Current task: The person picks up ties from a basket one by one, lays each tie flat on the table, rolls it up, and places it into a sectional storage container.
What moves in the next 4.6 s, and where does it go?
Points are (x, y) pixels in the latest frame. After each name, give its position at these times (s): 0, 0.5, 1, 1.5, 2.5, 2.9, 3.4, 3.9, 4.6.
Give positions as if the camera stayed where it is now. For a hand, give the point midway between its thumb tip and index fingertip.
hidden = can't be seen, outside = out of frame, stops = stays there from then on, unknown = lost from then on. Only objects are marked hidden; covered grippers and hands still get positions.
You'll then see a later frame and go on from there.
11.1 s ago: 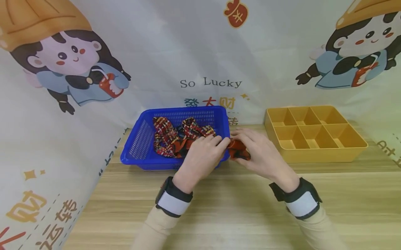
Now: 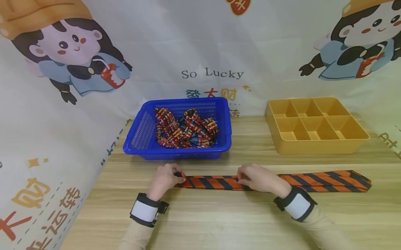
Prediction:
orange and navy striped tie: (279, 181) (281, 181) (284, 181) (285, 182) (274, 183) (274, 183) (273, 183) (275, 183) (251, 187)
left hand: (180, 173) (186, 175) (192, 176) (190, 172) (199, 173) (199, 175) (203, 178) (209, 180) (201, 182)
right hand: (234, 178) (232, 181) (231, 181) (231, 181) (202, 176) (200, 179) (207, 180) (214, 183) (233, 179)

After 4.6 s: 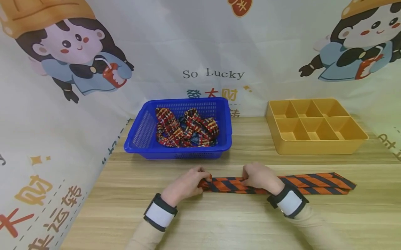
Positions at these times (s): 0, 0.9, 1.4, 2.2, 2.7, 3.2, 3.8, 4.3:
orange and navy striped tie: (251, 187) (266, 184) (268, 184) (246, 189) (254, 189) (253, 189) (241, 190) (241, 192)
left hand: (201, 181) (207, 182) (211, 182) (208, 183) (215, 181) (218, 184) (217, 184) (218, 187)
right hand: (233, 179) (207, 182) (216, 182) (241, 182) (282, 184) (264, 180) (220, 184) (221, 184)

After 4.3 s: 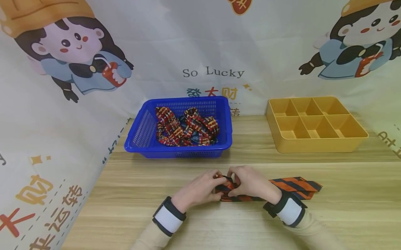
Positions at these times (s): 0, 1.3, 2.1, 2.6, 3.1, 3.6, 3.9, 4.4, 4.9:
orange and navy striped tie: (241, 190) (252, 191) (246, 190) (248, 190) (248, 190) (254, 190) (258, 190) (257, 186) (249, 185)
left hand: (219, 185) (223, 186) (220, 186) (222, 187) (225, 186) (232, 186) (237, 186) (238, 185) (240, 178)
right hand: (222, 182) (278, 182) (269, 183) (269, 183) (267, 182) (267, 182) (267, 181) (265, 174) (240, 176)

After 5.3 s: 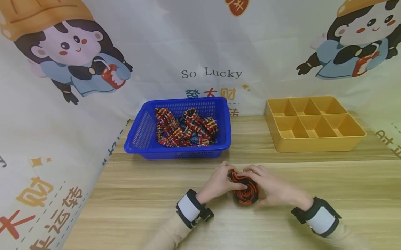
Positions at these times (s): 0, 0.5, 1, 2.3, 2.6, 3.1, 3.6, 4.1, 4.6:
orange and navy striped tie: (245, 189) (246, 192) (284, 127) (288, 131) stops
multicolored checkered tie: (186, 129) (186, 129) (186, 129) (186, 129) (186, 129) (186, 129) (189, 124) (192, 118) (215, 89)
left hand: (236, 177) (236, 180) (214, 151) (213, 152) (211, 143) (200, 119) unknown
right hand: (237, 186) (235, 186) (269, 129) (280, 136) (281, 140) (282, 141) (282, 140) (272, 135) (225, 119)

